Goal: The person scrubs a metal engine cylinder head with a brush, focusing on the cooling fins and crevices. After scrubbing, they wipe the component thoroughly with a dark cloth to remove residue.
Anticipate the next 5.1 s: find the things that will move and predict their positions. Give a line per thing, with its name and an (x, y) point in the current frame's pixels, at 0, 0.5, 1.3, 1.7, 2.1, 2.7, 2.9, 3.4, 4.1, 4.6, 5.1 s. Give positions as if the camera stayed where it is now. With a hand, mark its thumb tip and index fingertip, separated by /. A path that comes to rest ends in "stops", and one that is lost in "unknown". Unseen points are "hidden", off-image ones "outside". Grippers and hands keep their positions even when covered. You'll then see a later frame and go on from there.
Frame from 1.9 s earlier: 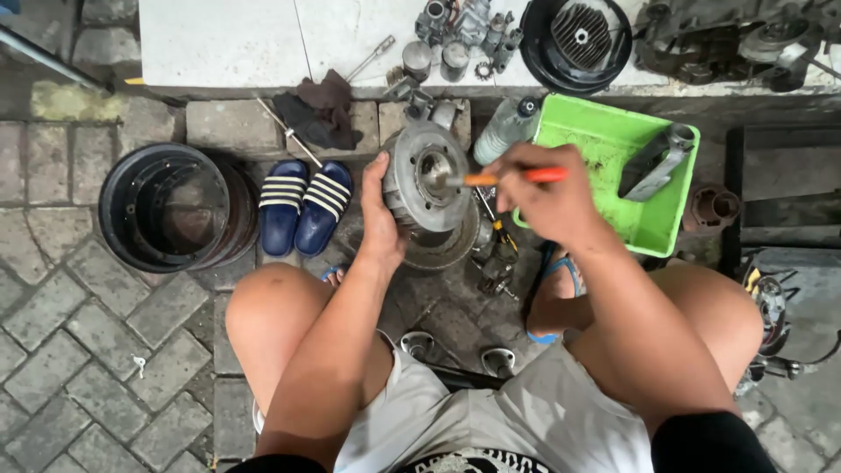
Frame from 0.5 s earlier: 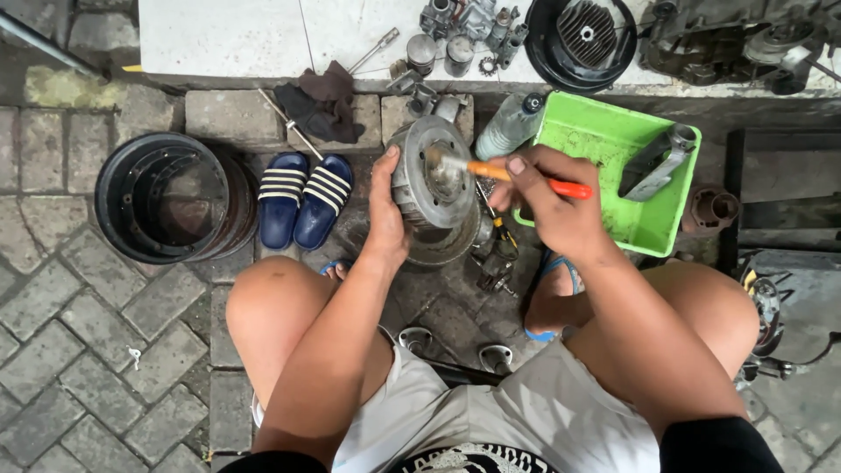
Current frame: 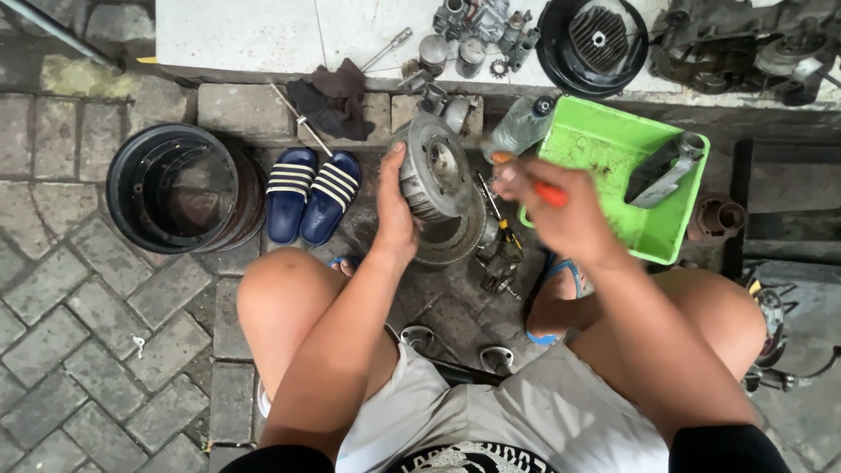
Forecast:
finned metal cylinder head: (432, 169) (440, 162) (436, 164) (471, 155) (489, 181) (420, 186) (408, 176) (400, 172) (423, 185) (423, 181) (418, 178)
orange-handled brush: (519, 175) (487, 158) (474, 151) (519, 153) (553, 172) (474, 233) (461, 240) (462, 237) (492, 217) (463, 224) (484, 214)
left hand: (401, 140)/(412, 143) (434, 152)/(431, 159) (418, 159)/(419, 149) (434, 174)/(430, 145) (468, 180)/(455, 171) (440, 173)/(395, 172) (429, 161)/(393, 166) (413, 142)/(391, 161) (434, 164)/(412, 169) (434, 168)/(408, 162) (418, 163)/(404, 155)
right hand: (505, 175)/(497, 179) (453, 193)/(475, 167) (439, 211)/(459, 157) (461, 175)/(511, 143) (513, 173)/(526, 162) (473, 207)/(474, 213) (453, 240)/(460, 238) (459, 246)/(455, 242) (488, 225)/(481, 214) (455, 234)/(450, 225) (476, 218)/(472, 208)

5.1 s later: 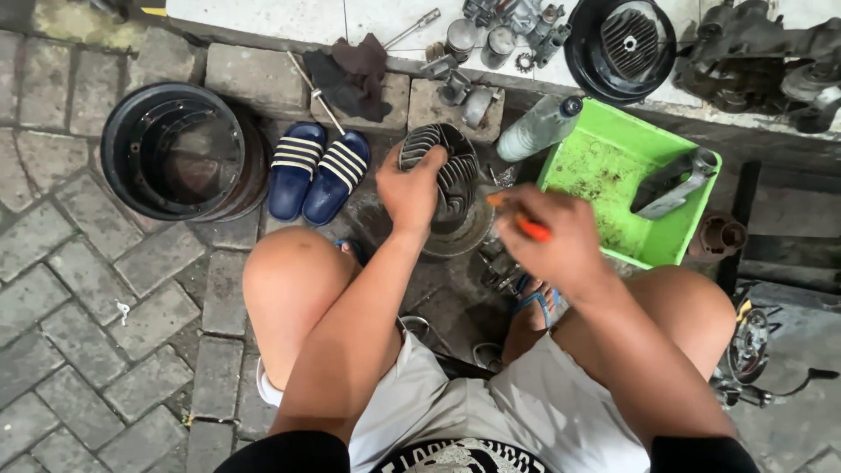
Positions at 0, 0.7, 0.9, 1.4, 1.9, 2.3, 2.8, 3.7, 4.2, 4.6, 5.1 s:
finned metal cylinder head: (440, 167) (461, 175) (459, 176) (460, 176) (459, 177) (460, 175) (459, 175) stops
orange-handled brush: (510, 212) (515, 177) (518, 167) (516, 183) (518, 178) (520, 184) (510, 196) (499, 194) (505, 190) (505, 187) (512, 182)
left hand: (443, 151)/(428, 142) (466, 168)/(450, 143) (465, 170)/(450, 142) stops
right hand: (501, 215)/(497, 204) (501, 178)/(500, 170) (509, 165)/(499, 158) (503, 184)/(503, 177) (507, 176)/(503, 173) (511, 185)/(506, 181) (505, 205)/(510, 192) (490, 209)/(487, 186) (495, 197)/(486, 181) (500, 197)/(494, 181) (512, 191)/(508, 175)

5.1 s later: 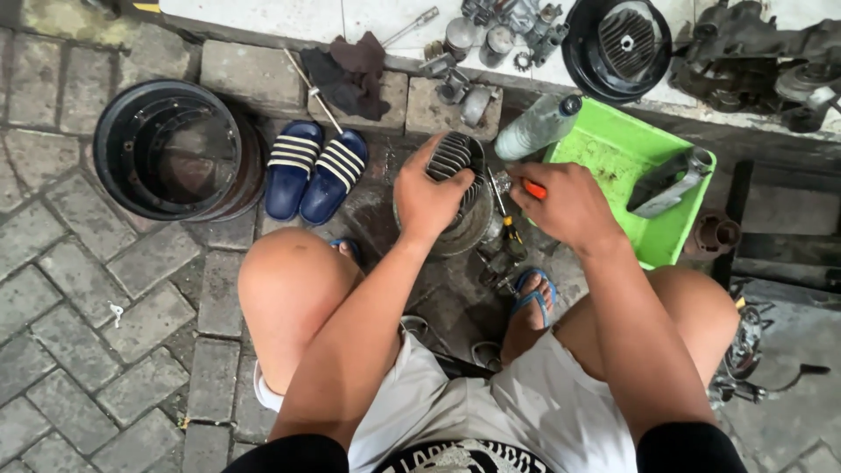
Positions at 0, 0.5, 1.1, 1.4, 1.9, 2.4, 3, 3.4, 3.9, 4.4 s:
right hand: (514, 190)/(510, 174) (507, 192)/(496, 178) (499, 200)/(496, 184) (499, 194)/(488, 179) (495, 193)/(483, 176) (519, 193)/(512, 173) (502, 195)/(498, 180) (501, 190)/(502, 177) (501, 194)/(500, 180) (496, 196)/(492, 179)

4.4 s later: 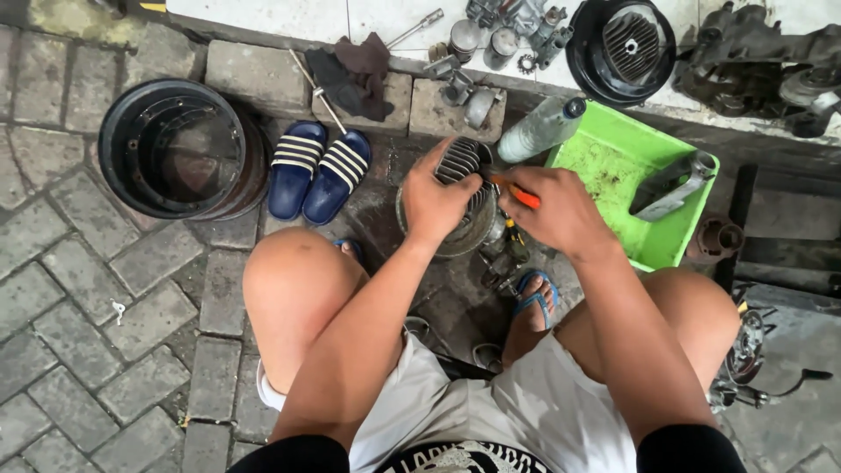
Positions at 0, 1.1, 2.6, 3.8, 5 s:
finned metal cylinder head: (463, 173) (462, 175) (462, 175) (472, 175) (483, 196)
orange-handled brush: (506, 187) (505, 187) (506, 185) (544, 165) (546, 155)
left hand: (480, 176)/(455, 136) (480, 182)/(456, 139) (476, 178)/(451, 136) (458, 176)/(450, 122) (471, 204)/(483, 170)
right hand: (498, 197)/(494, 179) (498, 193)/(486, 173) (500, 193)/(494, 176) (531, 165)/(522, 154) (537, 167)/(528, 152)

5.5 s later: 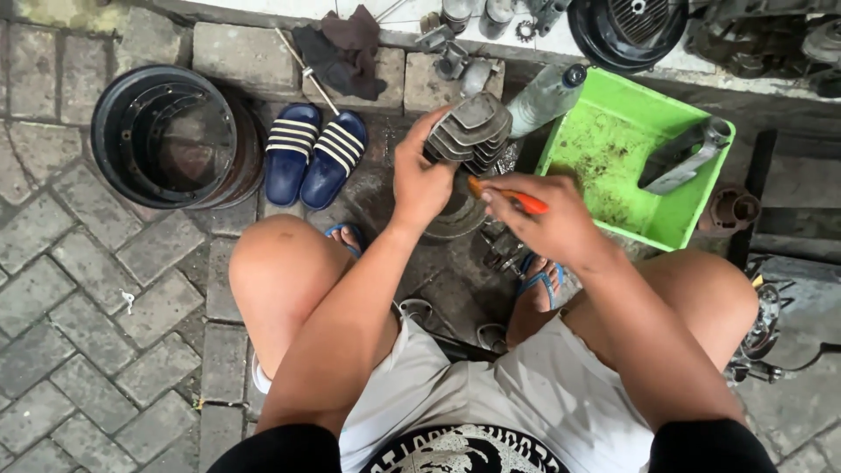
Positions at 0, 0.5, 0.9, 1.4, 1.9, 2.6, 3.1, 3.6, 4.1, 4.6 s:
right hand: (490, 193)/(477, 187) (487, 188)/(480, 190) (477, 194)/(468, 194) (484, 190)/(479, 196) (482, 187)/(471, 187) (477, 190)/(472, 198) (476, 193)/(470, 197) (476, 186)/(466, 190) (499, 204)/(493, 206) (486, 209)/(482, 209)

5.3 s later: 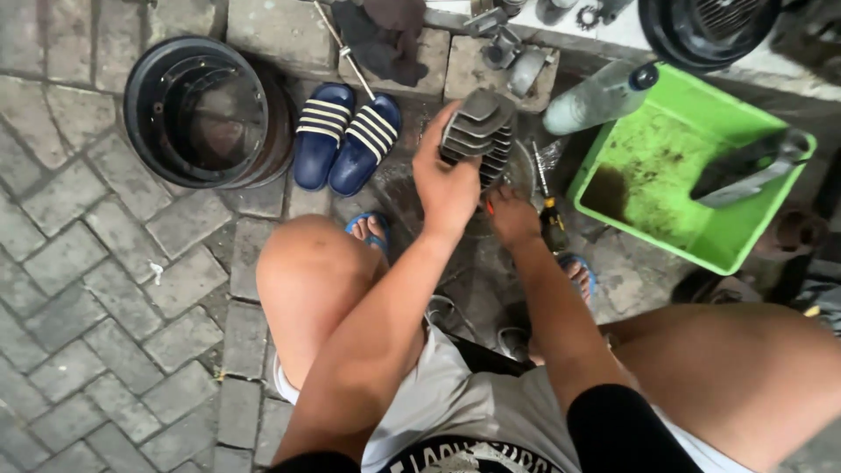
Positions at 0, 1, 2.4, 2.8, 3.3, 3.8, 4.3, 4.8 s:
finned metal cylinder head: (478, 137) (516, 133) (513, 142) (501, 137) (493, 134) (484, 136) stops
orange-handled brush: (490, 206) (550, 221) (546, 225) (536, 226) (535, 221) (519, 225) (535, 201) (532, 198)
left hand: (479, 149)/(464, 103) (503, 155)/(497, 108) (495, 163)/(498, 113) (487, 157)/(481, 106) (488, 153)/(473, 107) (484, 149)/(461, 106) stops
right hand: (487, 210)/(492, 196) (538, 225)/(525, 203) (539, 226)/(521, 221) (533, 225)/(517, 220) (529, 221)/(514, 208) (511, 229)/(497, 218) (538, 208)/(517, 196) (536, 202)/(516, 186)

